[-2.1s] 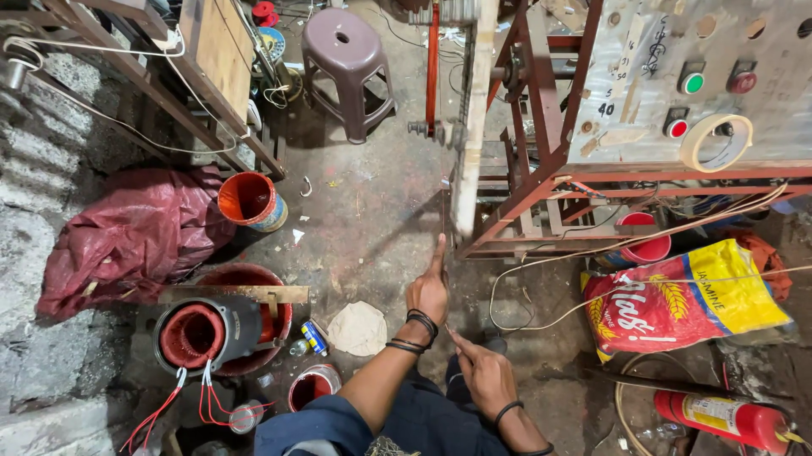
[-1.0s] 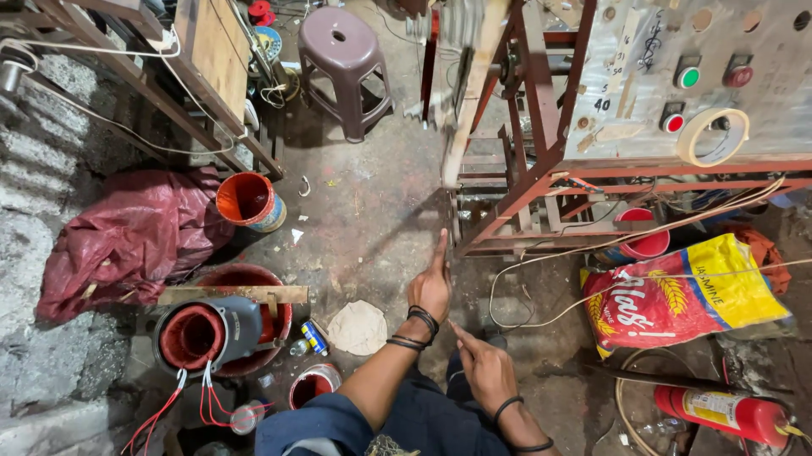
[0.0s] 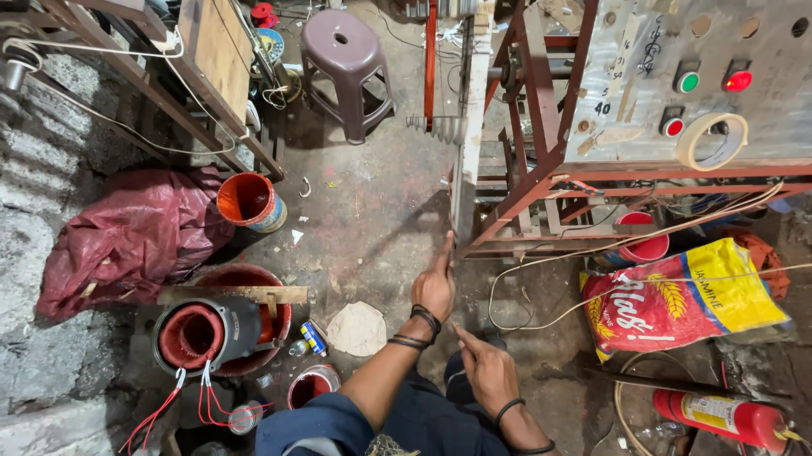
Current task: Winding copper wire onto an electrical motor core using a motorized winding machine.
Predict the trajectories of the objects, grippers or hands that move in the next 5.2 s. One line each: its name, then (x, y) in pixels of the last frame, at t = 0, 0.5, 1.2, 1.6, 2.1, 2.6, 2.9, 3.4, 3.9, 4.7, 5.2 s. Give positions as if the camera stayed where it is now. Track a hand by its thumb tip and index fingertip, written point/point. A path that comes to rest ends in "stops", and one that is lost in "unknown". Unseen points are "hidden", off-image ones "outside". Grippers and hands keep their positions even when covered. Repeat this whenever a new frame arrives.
thin copper wire strand: (450, 231) (447, 237) (375, 269) (383, 262) (409, 230) (411, 231) (409, 233) (429, 220) (428, 208) (434, 183) (435, 183)
left hand: (449, 266)/(447, 235) (433, 275)/(446, 240) (375, 300)/(369, 273) (386, 298)/(384, 276) (413, 256)/(405, 234) (410, 258)/(407, 235) (409, 259)/(405, 236) (421, 247)/(428, 223) (424, 240)/(425, 211) (435, 225)/(431, 187) (436, 227)/(431, 191)
right hand: (462, 346)/(455, 323) (476, 333)/(475, 314) (763, 37)/(790, 39) (787, 13)/(802, 27) (799, 33)/outside (808, 25)/outside (807, 53)/outside (623, 247)/(620, 258) (445, 324)/(439, 306) (460, 303)/(457, 280) (458, 307)/(451, 283)

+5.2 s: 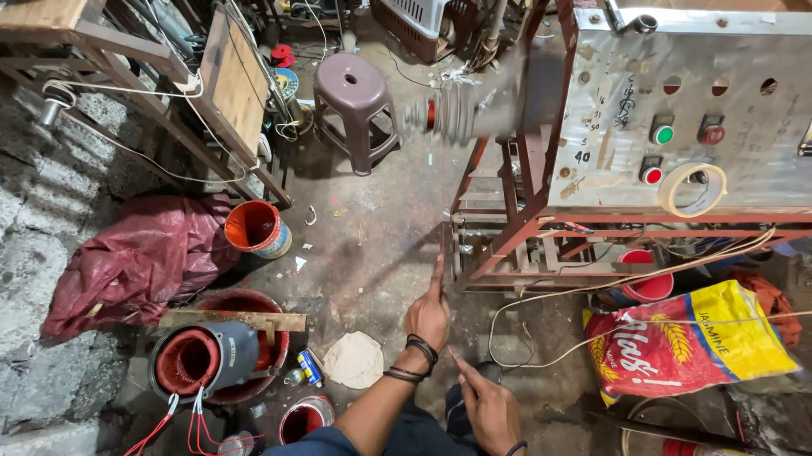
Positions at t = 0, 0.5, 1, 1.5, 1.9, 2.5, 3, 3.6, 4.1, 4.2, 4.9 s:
thin copper wire strand: (441, 252) (442, 264) (452, 272) (453, 274) (453, 274) (453, 275) (452, 278) (451, 283) stops
left hand: (442, 294)/(437, 259) (442, 287)/(442, 268) (454, 288)/(466, 277) (456, 292)/(468, 287) (458, 294)/(471, 293) (458, 295)/(470, 292) (455, 298)/(467, 298) stops

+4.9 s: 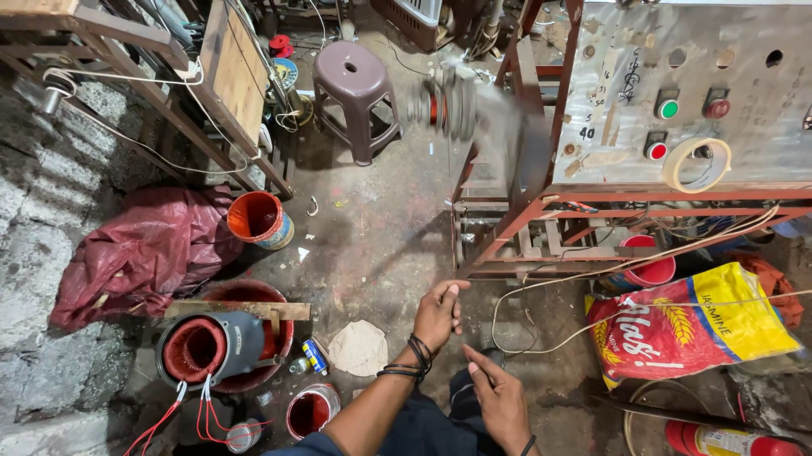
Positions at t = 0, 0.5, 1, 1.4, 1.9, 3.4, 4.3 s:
thin copper wire strand: (453, 271) (451, 273) (452, 272) (455, 270) (449, 273) (450, 249) (450, 251)
left hand: (456, 287)/(470, 286) (452, 288)/(465, 287) (452, 289)/(464, 289) (454, 286)/(468, 286) (450, 287)/(464, 287) (451, 283)/(449, 251) (449, 286)/(446, 256)

